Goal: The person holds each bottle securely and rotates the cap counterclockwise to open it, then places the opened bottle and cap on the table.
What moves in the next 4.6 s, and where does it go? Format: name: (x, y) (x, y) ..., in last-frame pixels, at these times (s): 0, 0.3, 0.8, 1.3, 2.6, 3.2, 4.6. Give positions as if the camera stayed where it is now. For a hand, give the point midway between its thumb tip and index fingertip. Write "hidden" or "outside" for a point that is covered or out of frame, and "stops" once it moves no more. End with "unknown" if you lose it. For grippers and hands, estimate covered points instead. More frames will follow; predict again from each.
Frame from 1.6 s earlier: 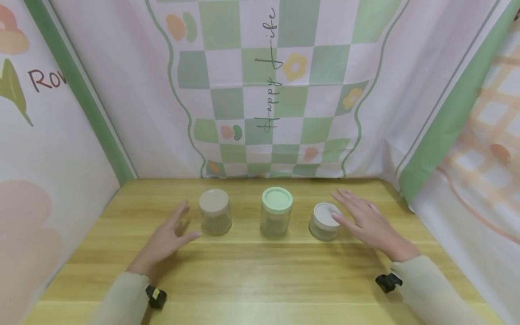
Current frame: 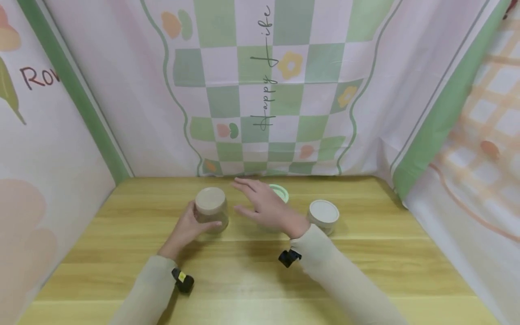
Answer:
right hand: (243, 195) (226, 200) (215, 196) stops

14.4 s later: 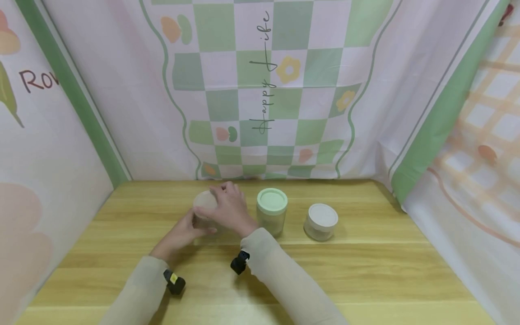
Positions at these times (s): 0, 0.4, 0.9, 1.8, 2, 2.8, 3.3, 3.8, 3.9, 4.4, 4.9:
beige screw lid: (207, 202) (208, 203) (207, 203) (206, 203) (207, 203) (207, 202) (207, 201) (207, 200) (208, 200) (211, 207) (215, 212)
right hand: (213, 198) (214, 199) (214, 200) (213, 200) (213, 200) (213, 200) (214, 198) (214, 196) (213, 196) (216, 203) (220, 210)

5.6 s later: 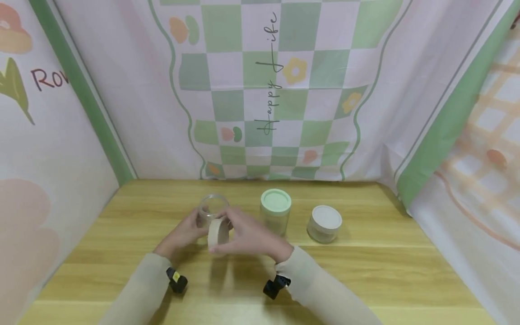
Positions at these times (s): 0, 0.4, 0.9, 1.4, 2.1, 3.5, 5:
beige screw lid: (218, 234) (215, 251) (213, 256) (209, 260) (211, 265) (205, 265) (205, 265)
left hand: (222, 216) (224, 216) (224, 216) (223, 217) (223, 217) (222, 212) (248, 200)
right hand: (223, 234) (224, 246) (223, 252) (222, 256) (222, 263) (224, 253) (265, 207)

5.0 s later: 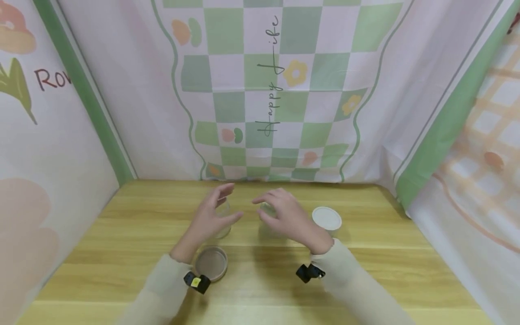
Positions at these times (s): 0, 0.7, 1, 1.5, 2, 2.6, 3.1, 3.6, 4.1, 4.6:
left hand: (249, 200) (276, 210) (280, 213) stops
right hand: (265, 208) (285, 196) (287, 196) (282, 197) stops

